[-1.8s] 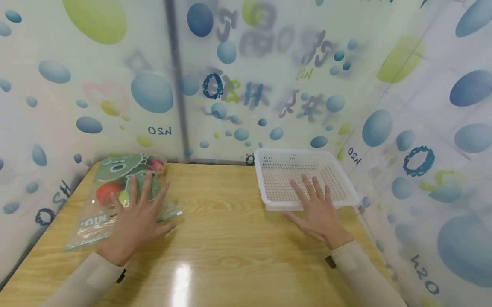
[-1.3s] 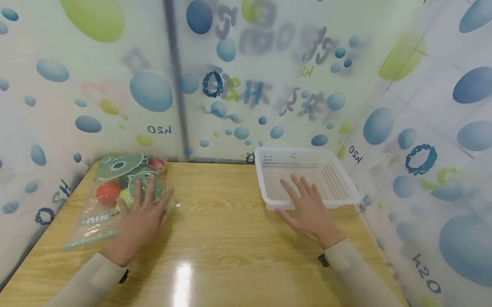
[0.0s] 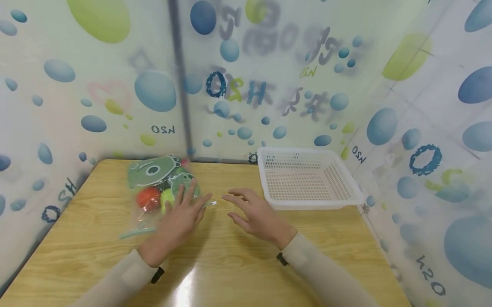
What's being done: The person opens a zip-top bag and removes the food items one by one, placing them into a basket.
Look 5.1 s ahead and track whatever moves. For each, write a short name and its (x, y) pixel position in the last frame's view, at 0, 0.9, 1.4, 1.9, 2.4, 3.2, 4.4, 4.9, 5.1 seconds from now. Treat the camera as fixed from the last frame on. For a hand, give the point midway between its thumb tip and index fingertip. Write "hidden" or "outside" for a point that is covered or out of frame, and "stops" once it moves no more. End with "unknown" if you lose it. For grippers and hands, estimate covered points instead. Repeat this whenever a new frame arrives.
clear zip-top bag with green print: (161, 192) (196, 191) (205, 190) (203, 191) (203, 191) (204, 188) (209, 187) stops
green pear: (168, 200) (201, 200) (207, 198) (203, 201) (203, 201) (208, 199) (214, 202) stops
orange-red persimmon: (148, 200) (182, 199) (191, 198) (189, 197) (189, 196) (190, 195) (196, 197) stops
left hand: (203, 202) (232, 210) (237, 210) (234, 213) (232, 212) (209, 212) (162, 216) (169, 217) (184, 212)
right hand: (222, 206) (233, 213) (240, 214) (235, 215) (234, 213) (234, 207) (247, 197) stops

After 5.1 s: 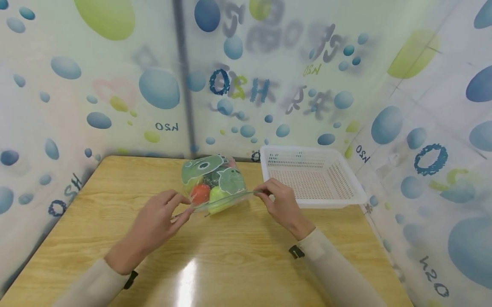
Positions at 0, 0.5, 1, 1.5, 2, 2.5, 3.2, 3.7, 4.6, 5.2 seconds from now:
clear zip-top bag with green print: (214, 184) (213, 183) (213, 183) (214, 183) (215, 185) (214, 189) (205, 190) (197, 195) (197, 193) (193, 191)
green pear: (218, 200) (219, 196) (220, 197) (222, 199) (224, 204) (227, 204) (228, 203) (228, 200) (228, 199) (234, 181)
orange-red persimmon: (201, 194) hidden hidden hidden hidden hidden hidden (212, 220) (215, 214) (212, 214)
left hand: (187, 208) (212, 207) (214, 206) (215, 203) (227, 196) (223, 189) (211, 188) (205, 196) (211, 187) (205, 183)
right hand: (252, 194) (251, 194) (251, 195) (252, 196) (253, 197) (247, 193) (223, 207) (223, 201) (222, 200) (229, 183)

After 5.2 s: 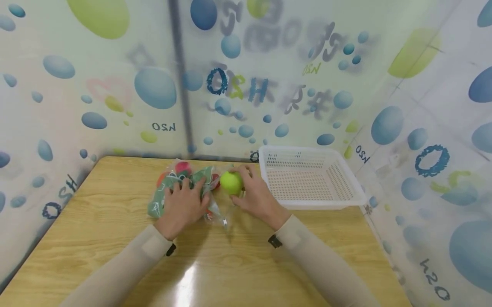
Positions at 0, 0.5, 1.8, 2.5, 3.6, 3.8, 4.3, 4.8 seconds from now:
green pear: (231, 183) (262, 162) (314, 180) hidden (321, 187) stops
orange-red persimmon: (209, 216) hidden hidden hidden hidden hidden (202, 205) (206, 204)
left hand: (202, 185) (198, 184) (195, 185) (196, 186) (191, 184) stops
right hand: (227, 185) (259, 163) (311, 177) (288, 169) (202, 191) (199, 193) (196, 200) (197, 205)

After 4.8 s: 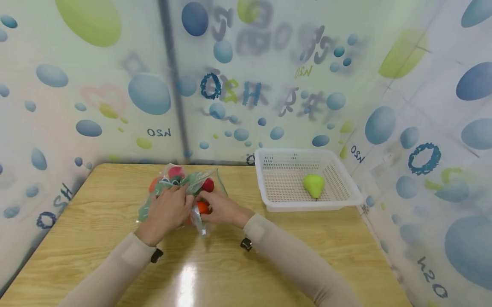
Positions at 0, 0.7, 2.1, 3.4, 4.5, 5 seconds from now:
orange-red persimmon: (202, 208) (213, 201) (285, 171) (305, 186) hidden (309, 188)
right hand: (193, 209) (209, 199) (282, 169) (302, 184) (273, 174) (245, 181)

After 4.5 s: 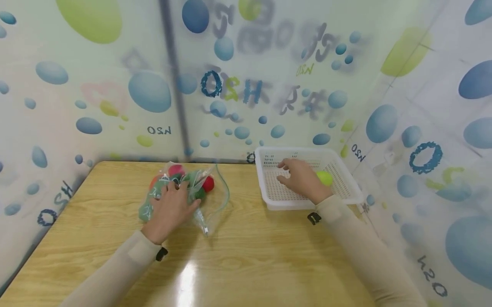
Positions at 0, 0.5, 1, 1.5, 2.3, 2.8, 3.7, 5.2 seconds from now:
green pear: hidden hidden hidden hidden (180, 223) (186, 206) (195, 208) (214, 195)
left hand: (189, 193) (184, 194) (182, 194) (178, 193) (179, 191) (175, 191) (176, 197) (178, 195)
right hand: (274, 173) (246, 179) (214, 191) (198, 202) (186, 210) (184, 207) (188, 209) (211, 195)

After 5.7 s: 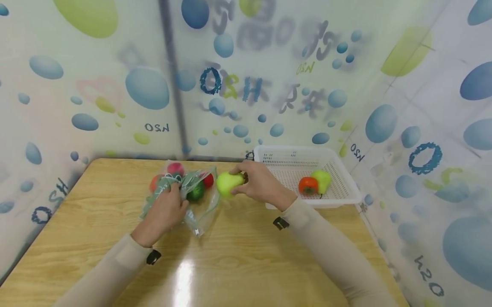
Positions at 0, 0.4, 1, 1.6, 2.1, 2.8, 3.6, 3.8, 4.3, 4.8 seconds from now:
green pear: (229, 183) (251, 171) (278, 162) (300, 163) (301, 174) stops
left hand: (177, 193) (178, 192) (180, 188) (188, 183) stops
right hand: (226, 184) (248, 172) (276, 161) (297, 159) (302, 166) (289, 160) (256, 167) (247, 171) (228, 180) (213, 189)

